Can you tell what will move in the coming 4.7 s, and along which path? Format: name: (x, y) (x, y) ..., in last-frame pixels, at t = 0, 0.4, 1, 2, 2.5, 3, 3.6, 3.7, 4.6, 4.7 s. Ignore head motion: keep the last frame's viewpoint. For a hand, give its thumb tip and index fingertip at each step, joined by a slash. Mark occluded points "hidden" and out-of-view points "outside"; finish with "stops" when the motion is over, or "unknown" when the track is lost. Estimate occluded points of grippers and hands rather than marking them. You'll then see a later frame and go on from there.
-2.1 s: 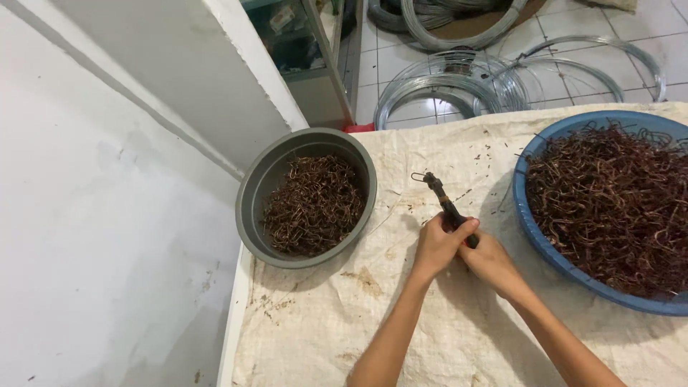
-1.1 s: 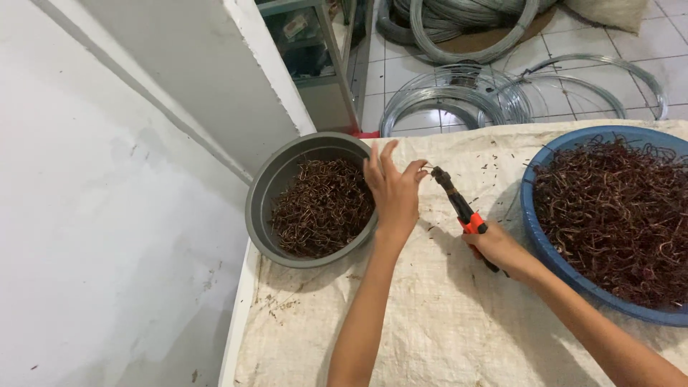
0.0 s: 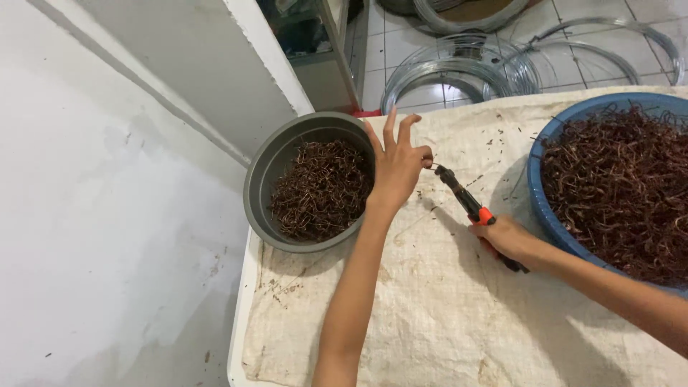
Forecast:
black and orange wire cutters: (478, 214) (471, 222) (463, 202) (450, 210) stops
left hand: (431, 166)/(428, 162) (429, 173)/(425, 169) (420, 163)/(416, 155) (478, 184)/(476, 170) (320, 198)/(313, 194) (322, 200)/(312, 201) (314, 201)/(309, 202) (311, 199)/(307, 202) (335, 202)/(327, 205) (326, 198)/(322, 202)
right hand: (471, 232)/(483, 244) (465, 241)/(476, 252) (454, 227)/(482, 197) (447, 219)/(455, 200) (383, 211)/(375, 198) (335, 198)/(329, 186) (340, 187)/(330, 183) (337, 189)/(330, 186) stops

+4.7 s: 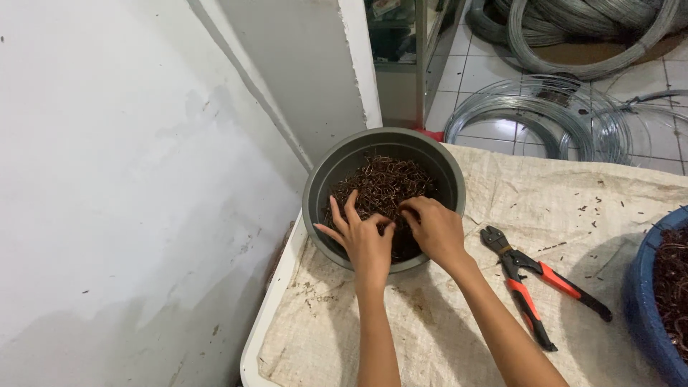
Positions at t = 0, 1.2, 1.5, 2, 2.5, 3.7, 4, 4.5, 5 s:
black and orange wire cutters: (525, 273) (516, 265) (520, 257) (526, 262) (531, 270) (541, 276) (538, 280) (537, 273) (524, 258)
small bent copper wire piece: hidden (478, 216) (487, 230) (490, 234) (485, 230) (485, 230) (503, 227) (506, 225) (497, 220)
left hand: (395, 223)/(390, 226) (462, 220)/(457, 223) (487, 237)/(480, 238) (479, 234)/(473, 236) (472, 231)/(465, 232) (481, 222)/(473, 222) (504, 216)/(493, 215) (508, 212)/(498, 213) (498, 209)/(488, 207)
right hand: (404, 212)/(402, 206) (510, 313)/(552, 275) (528, 273)/(543, 273) (544, 285)/(545, 281) (538, 292)/(543, 286) (542, 308)/(547, 289) (543, 309)/(545, 285) (530, 296)/(544, 280) (525, 283)/(528, 266)

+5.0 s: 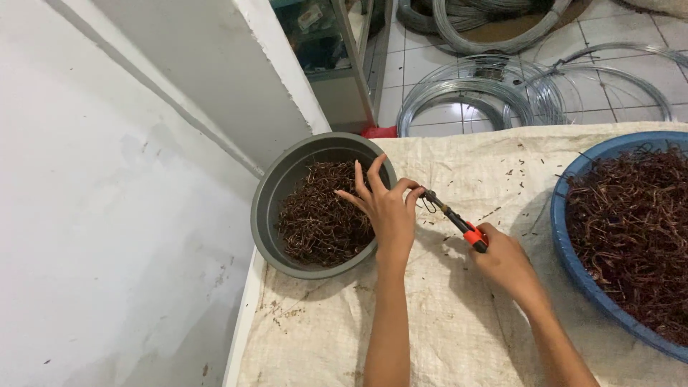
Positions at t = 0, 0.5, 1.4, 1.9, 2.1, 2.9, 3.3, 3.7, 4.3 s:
black and orange wire cutters: (467, 229) (481, 226) (483, 225) (485, 228) (485, 229) (479, 232) (482, 229) (483, 232) (488, 231)
small bent copper wire piece: (427, 200) (448, 188) (440, 188) (440, 190) (438, 189) (435, 190) (438, 184) (441, 187) (445, 181)
left hand: (425, 189)/(416, 189) (447, 186)/(443, 185) (442, 187)/(434, 185) (443, 187)/(438, 186) (440, 185)/(436, 185) (438, 184)/(434, 182) (441, 186)/(436, 179) (444, 196)/(445, 194) (450, 194)/(446, 194)
right hand: (472, 252)/(474, 235) (476, 250)/(477, 250) (485, 252)/(480, 231) (486, 257)/(477, 241) (487, 258)/(478, 248) (480, 261)/(476, 255) (483, 258)/(478, 250) (483, 267)/(476, 253) (489, 263)/(487, 254)

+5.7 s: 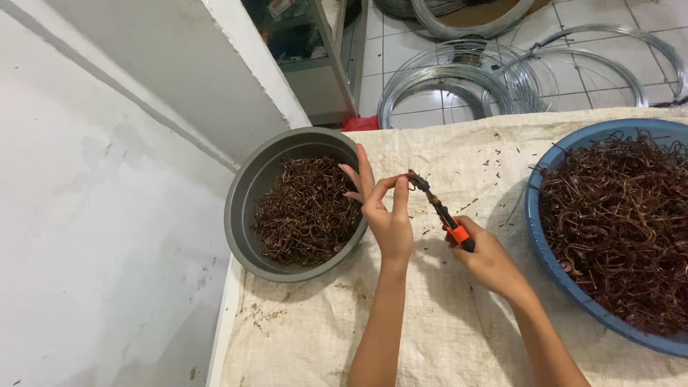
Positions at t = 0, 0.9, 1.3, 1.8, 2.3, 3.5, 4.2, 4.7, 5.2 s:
small bent copper wire piece: (411, 181) (407, 189) (400, 196) (401, 195) (401, 195) (403, 189) (410, 192) (418, 186) (415, 185)
left hand: (405, 173)/(411, 170) (417, 196)/(411, 171) (411, 199)/(401, 190) (409, 196)/(401, 189) (410, 196)/(401, 189) (410, 192)/(400, 185) (417, 192)/(410, 184) (419, 191)/(416, 184) (415, 189)/(415, 180)
right hand: (456, 252)/(442, 228) (463, 263)/(455, 255) (461, 268)/(455, 258) (458, 266)/(449, 255) (459, 263)/(446, 243) (454, 254)/(450, 243) (456, 261)/(459, 259) (459, 258)/(463, 256) (456, 258)/(464, 262)

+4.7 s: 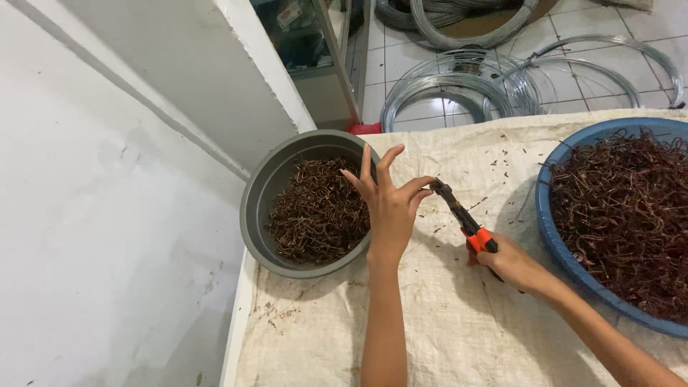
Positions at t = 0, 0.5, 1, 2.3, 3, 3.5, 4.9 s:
black and orange wire cutters: (473, 231) (470, 229) (483, 249) (459, 219) stops
small bent copper wire piece: (431, 186) (427, 185) (435, 203) (442, 193) hidden hidden hidden
left hand: (434, 189)/(431, 182) (429, 188)/(429, 178) (437, 207)/(435, 198) (441, 195)/(435, 189) (549, 189)/(547, 151) (339, 226)/(326, 214) (324, 215)/(319, 214)
right hand: (471, 256)/(475, 255) (467, 257)/(475, 261) (481, 273)/(483, 277) (459, 208)/(466, 199) (488, 215)/(512, 187) (385, 227)/(381, 215) (331, 217)/(331, 211)

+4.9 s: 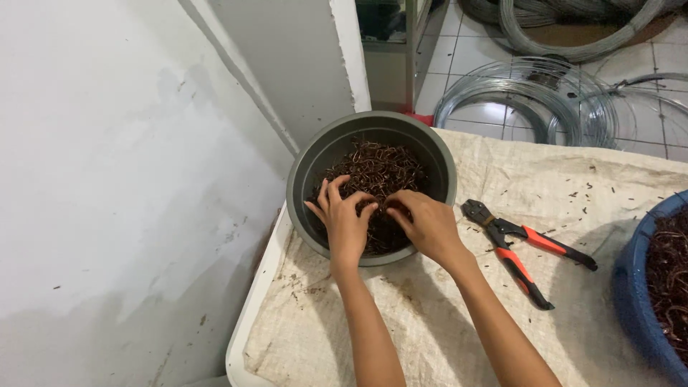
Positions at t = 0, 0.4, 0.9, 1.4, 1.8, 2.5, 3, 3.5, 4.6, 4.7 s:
small bent copper wire piece: hidden hidden hidden hidden (493, 208) (501, 215) (507, 219) (511, 221) (502, 216) (499, 212)
left hand: (378, 203)/(373, 201) (365, 203)/(364, 201) (360, 205)/(357, 201) (368, 209)/(367, 202) (488, 213)/(486, 201) (498, 214)/(489, 210) (508, 223)/(496, 216) (510, 222)/(498, 218) (499, 221)/(490, 214) (496, 217)/(487, 212)
right hand: (388, 208)/(387, 202) (389, 208)/(392, 200) (396, 207)/(395, 201) (428, 202)/(424, 193) (503, 227)/(505, 217) (506, 235)/(500, 227) (518, 240)/(511, 235) (519, 241)/(511, 238) (501, 267)/(530, 235) (500, 286)/(540, 235)

